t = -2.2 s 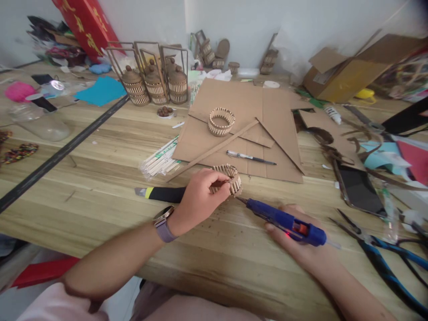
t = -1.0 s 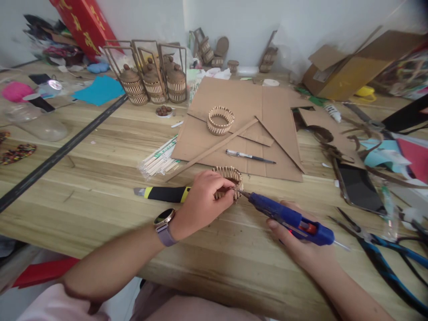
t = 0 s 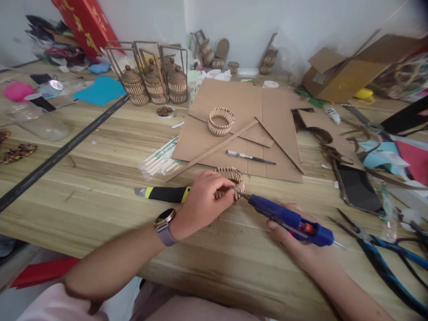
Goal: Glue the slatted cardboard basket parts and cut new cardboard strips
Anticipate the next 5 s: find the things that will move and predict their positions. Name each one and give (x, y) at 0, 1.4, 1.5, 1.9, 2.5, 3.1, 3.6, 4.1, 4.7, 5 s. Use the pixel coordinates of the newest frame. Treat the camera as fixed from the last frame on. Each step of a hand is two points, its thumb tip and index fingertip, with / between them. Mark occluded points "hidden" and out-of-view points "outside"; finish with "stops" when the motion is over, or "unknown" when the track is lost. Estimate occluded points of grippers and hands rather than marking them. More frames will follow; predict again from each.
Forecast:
blue hot glue gun: (291, 220) (284, 222) (284, 222) (288, 219) (298, 194) (289, 197) stops
round slatted cardboard basket: (229, 183) (228, 181) (228, 181) (227, 180) (232, 182) (235, 191) stops
long cardboard strip: (213, 150) (213, 150) (213, 150) (213, 150) (213, 150) (213, 150) (207, 148) (322, 93) (371, 208) (352, 194)
left hand: (230, 188)/(235, 191) (227, 185)/(233, 188) (227, 185)/(233, 187) (225, 183)/(230, 185) (236, 192)/(238, 194) (235, 207)/(240, 209) (236, 208)/(244, 203) (227, 188)/(237, 184) (259, 232)/(253, 215) (236, 224)/(236, 204)
right hand: (264, 218)/(279, 231) (262, 222)/(278, 234) (263, 222)/(279, 234) (267, 217)/(276, 231) (292, 199)/(291, 191) (252, 161)/(246, 159) (195, 156)/(193, 158) (286, 176)/(254, 173) (267, 219)/(262, 219) (258, 213)/(251, 220)

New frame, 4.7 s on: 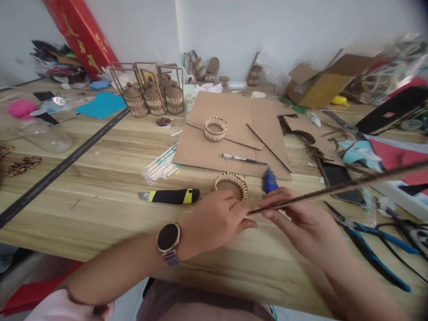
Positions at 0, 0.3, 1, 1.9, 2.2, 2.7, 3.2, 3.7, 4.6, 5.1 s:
long cardboard strip: (334, 189) (322, 181) (318, 165) (310, 140) (313, 143) (310, 144) (309, 151) (309, 150) (311, 154) (320, 157)
left hand: (255, 223)/(249, 210) (235, 221)/(234, 203) (239, 213)/(234, 205) (241, 207)/(236, 205) (238, 208)/(235, 204) (238, 206)/(237, 205) (239, 207)/(233, 206) (240, 207)/(233, 204) (238, 208)/(232, 205) (236, 207)/(235, 201)
right hand: (260, 209)/(256, 211) (253, 206)/(247, 214) (243, 203)/(238, 209) (240, 202)/(238, 204) stops

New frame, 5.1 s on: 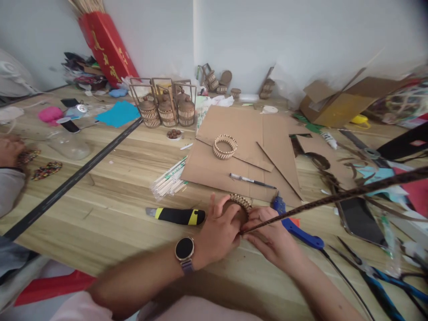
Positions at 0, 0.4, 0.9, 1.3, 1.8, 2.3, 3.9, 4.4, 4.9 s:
round slatted cardboard basket: (237, 210) (237, 209) (237, 211) (230, 211) (233, 222) (233, 221) (239, 223) (239, 225) (236, 223)
round slatted cardboard basket: (225, 146) (225, 146) (224, 147) (239, 173) (240, 205) (238, 207) (243, 206) (245, 209) (242, 208)
long cardboard strip: (334, 198) (335, 197) (326, 205) (327, 197) stops
left hand: (241, 233)/(240, 225) (238, 231)/(236, 225) (256, 263)/(248, 221) (224, 221)/(222, 191) (229, 214)/(226, 186) (236, 232)/(231, 185) (232, 215)/(220, 187) (223, 198)/(226, 187) (224, 227)/(246, 190)
right hand: (244, 232)/(241, 230) (248, 233)/(243, 226) (231, 154)/(227, 151) (255, 185)/(247, 186) (262, 217)/(250, 217) (264, 219)/(252, 220) unknown

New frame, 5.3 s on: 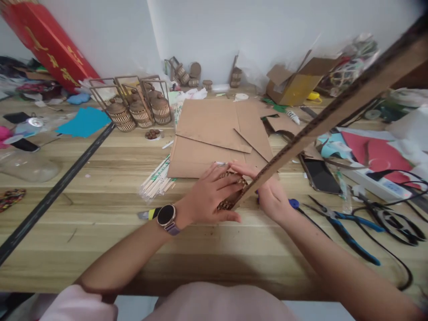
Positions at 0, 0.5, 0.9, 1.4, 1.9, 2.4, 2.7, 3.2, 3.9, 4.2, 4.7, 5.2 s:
round slatted cardboard basket: (227, 203) (228, 206) (227, 204) hidden hidden hidden hidden hidden hidden hidden hidden (215, 222)
round slatted cardboard basket: (231, 187) (232, 194) (234, 186) (229, 178) stops
long cardboard strip: (321, 123) (313, 112) (314, 138) (317, 145) (314, 156) (314, 155) (318, 152) (322, 152) (275, 98) (252, 130) (244, 139) (252, 137)
left hand: (246, 225)/(247, 188) (247, 221)/(240, 203) (251, 226)/(253, 192) (251, 196)/(266, 191) (254, 204)/(272, 202) (254, 203)/(269, 197) (253, 201)/(261, 188) (255, 198)/(259, 197) (253, 193)/(256, 195) (254, 192)/(255, 195) (249, 180)/(247, 194) (219, 178)/(219, 197)
right hand: (260, 178)/(229, 170) (233, 180)/(215, 187) (258, 164)/(227, 165) (267, 163)/(230, 168) (282, 166)/(232, 173) (253, 198)/(235, 192) (245, 198)/(234, 191) (248, 197)/(233, 193) (246, 183)/(252, 199) (243, 174)/(237, 183) (245, 164)/(233, 171) (240, 176)/(223, 186)

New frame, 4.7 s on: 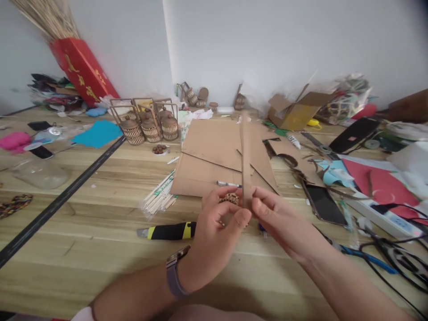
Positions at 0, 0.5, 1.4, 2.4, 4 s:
long cardboard strip: (246, 165) (254, 165) (251, 201) (267, 204) (285, 216)
left hand: (250, 209)/(248, 221) (222, 203)/(221, 222) (209, 200)/(197, 216) (236, 214)/(239, 211) (235, 215)/(242, 214)
right hand: (247, 192)/(235, 196) (242, 200)/(224, 208) unknown

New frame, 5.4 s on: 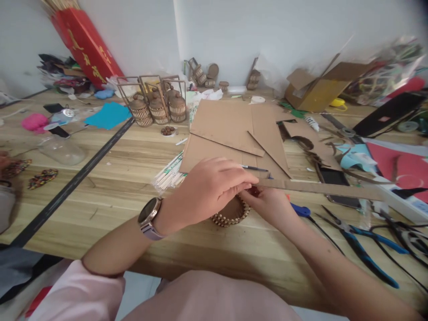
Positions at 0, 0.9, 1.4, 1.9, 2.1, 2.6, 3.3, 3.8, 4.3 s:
long cardboard strip: (298, 185) (296, 184) (297, 184) (295, 182) (279, 182) (266, 181) (269, 184) (268, 184) (266, 188)
left hand: (248, 182)/(255, 187) (247, 182)/(255, 185) (247, 182)/(256, 184) (246, 182)/(255, 182) (249, 181)/(254, 184) (273, 167)/(257, 179) (281, 183)/(262, 191) (286, 186)/(262, 190) (275, 184)/(254, 188)
right hand: (239, 188)/(251, 200) (241, 186)/(251, 198) (239, 186)/(249, 198) (307, 207)/(295, 199) (296, 192)/(284, 180) (293, 191)/(282, 180) (286, 191)/(277, 183) (282, 187)/(276, 181) (270, 189)/(266, 185)

